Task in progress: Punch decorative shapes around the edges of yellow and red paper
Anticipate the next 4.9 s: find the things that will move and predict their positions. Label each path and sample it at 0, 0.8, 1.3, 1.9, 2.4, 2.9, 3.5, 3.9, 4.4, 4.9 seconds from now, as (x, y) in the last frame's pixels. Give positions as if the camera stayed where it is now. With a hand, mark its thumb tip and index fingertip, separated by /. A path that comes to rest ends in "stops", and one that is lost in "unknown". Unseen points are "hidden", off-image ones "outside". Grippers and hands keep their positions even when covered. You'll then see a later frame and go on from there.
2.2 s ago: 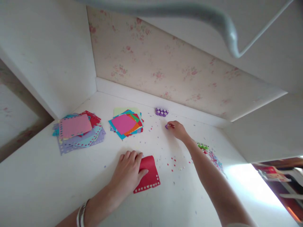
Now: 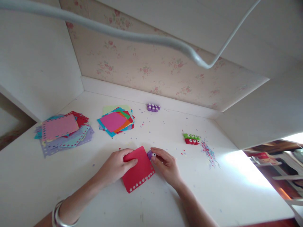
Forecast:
purple craft punch: (151, 155) (150, 157) (151, 158) (151, 157) (151, 156) (150, 156) (151, 156) (151, 156) (148, 160) (147, 164)
right hand: (153, 157)/(150, 152) (153, 159)/(150, 154) (153, 160)/(150, 155) (154, 158)/(151, 154) (153, 158)/(151, 153) (154, 157)/(152, 153) (154, 157)/(151, 153) (153, 158)/(152, 153) (151, 163)/(147, 159) (151, 158)/(146, 159)

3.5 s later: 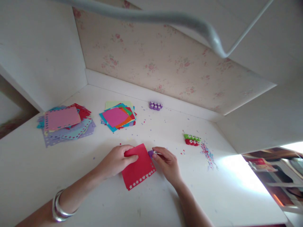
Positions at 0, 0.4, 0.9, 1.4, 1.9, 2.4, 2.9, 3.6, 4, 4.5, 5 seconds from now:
purple craft punch: (151, 153) (151, 153) (149, 157) (147, 161) (148, 160) (147, 162) (147, 164) (147, 164) (147, 165) (153, 161) (158, 157)
left hand: (138, 157)/(138, 159) (138, 157)/(138, 159) (137, 156)/(138, 154) (139, 161)/(141, 152) (143, 172)/(144, 158) (142, 170)/(145, 157) (145, 173)/(144, 157) (146, 173)/(144, 157) (145, 173)/(144, 157) (146, 173)/(144, 156) (144, 172)/(143, 156)
right hand: (154, 155)/(152, 151) (154, 155)/(152, 151) (151, 160)/(148, 156) (151, 155)/(146, 155) (149, 153)/(145, 155) (148, 155)/(145, 159) (148, 156)/(147, 162) (148, 158)/(145, 162) (147, 159)/(142, 159) (154, 155)/(150, 156) (159, 157)/(156, 154)

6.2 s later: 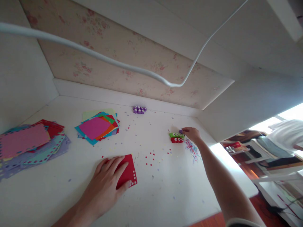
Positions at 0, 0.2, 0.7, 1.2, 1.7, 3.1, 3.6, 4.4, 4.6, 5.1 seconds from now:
red paper sheet: (126, 172) (127, 172) (124, 174) (120, 177) (121, 178) (121, 177) (120, 177) (120, 179) stops
purple craft punch: (143, 112) (143, 112) (143, 112) (144, 119) (137, 154) (135, 157) (135, 158) (134, 162) (133, 164) (133, 167)
left hand: (129, 181)/(128, 164) (128, 181)/(128, 164) (121, 168)/(121, 157) (117, 167)/(117, 161) (120, 165)/(122, 163) (120, 164)/(121, 162) (119, 164)/(121, 162) (120, 166)/(121, 162) (119, 165)/(121, 161) (120, 168)/(122, 159)
right hand: (183, 131)/(182, 130) (183, 129)/(182, 128) (147, 117)/(146, 111) (144, 119)/(143, 118) (139, 157)/(138, 151) (137, 161)/(136, 155) (137, 163)/(134, 158) (136, 166)/(133, 162) (135, 168)/(132, 164) (135, 164)/(131, 164)

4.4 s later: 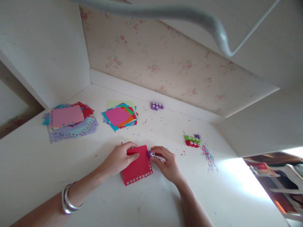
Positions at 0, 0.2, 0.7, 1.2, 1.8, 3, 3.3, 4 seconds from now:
purple craft punch: (150, 154) (149, 156) (148, 158) (147, 159) (146, 160) (147, 160) (154, 160) (187, 138)
left hand: (138, 153)/(139, 150) (137, 153)/(138, 150) (138, 156)/(140, 148) (140, 165)/(143, 155) (140, 165)/(144, 155) (139, 166)/(143, 157) (139, 166)/(142, 156) (138, 159)/(139, 149)
right hand: (152, 157)/(150, 153) (151, 159)/(149, 155) (152, 155)/(148, 154) (150, 154)/(147, 159) (150, 155)/(147, 161) (146, 156)/(143, 159) (155, 156)/(153, 155) (191, 140)/(187, 138)

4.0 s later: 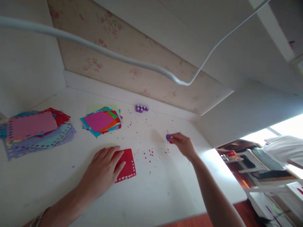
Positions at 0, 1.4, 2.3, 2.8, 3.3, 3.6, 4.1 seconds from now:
purple craft punch: (169, 137) (175, 133) stops
purple craft punch: (141, 111) (140, 111) (136, 151) (134, 152) (129, 158) stops
left hand: (122, 163)/(123, 153) (115, 162)/(120, 151) (122, 157)/(126, 156) (122, 158)/(126, 156) (120, 157)/(126, 154) (125, 166)/(125, 156) (125, 170)/(126, 155)
right hand: (172, 138)/(169, 136) (140, 112)/(139, 110) (138, 152)/(137, 148) (137, 155)/(136, 149) (133, 158)/(130, 156) (132, 155)/(129, 157) (132, 154)/(130, 159)

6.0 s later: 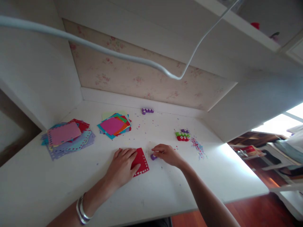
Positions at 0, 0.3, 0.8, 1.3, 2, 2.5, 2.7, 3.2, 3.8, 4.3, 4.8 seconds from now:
red paper sheet: (139, 162) (139, 162) (138, 163) (138, 162) (134, 165) (133, 163) (133, 165) (134, 168) (135, 169) stops
purple craft punch: (153, 156) (156, 154) (176, 133) (181, 129) (178, 130) stops
purple craft punch: (143, 112) (143, 112) (143, 112) (143, 112) (143, 112) (145, 124) (144, 143) (145, 150) (143, 151) (142, 154) (141, 155)
left hand: (137, 163)/(139, 154) (138, 162)/(139, 153) (135, 159)/(135, 150) (135, 159)/(135, 150) (131, 156)/(132, 153) (131, 150)/(133, 151) (133, 150)/(134, 154) (135, 151)/(135, 157) stops
right hand: (154, 152)/(151, 152) (156, 154)/(155, 151) (178, 134)/(176, 132) (183, 129)/(180, 129) (145, 113)/(142, 109) (146, 126)/(144, 123) (145, 144)/(145, 140) (145, 152)/(146, 147) (144, 155)/(144, 150) (143, 155)/(143, 151) (141, 158)/(140, 153)

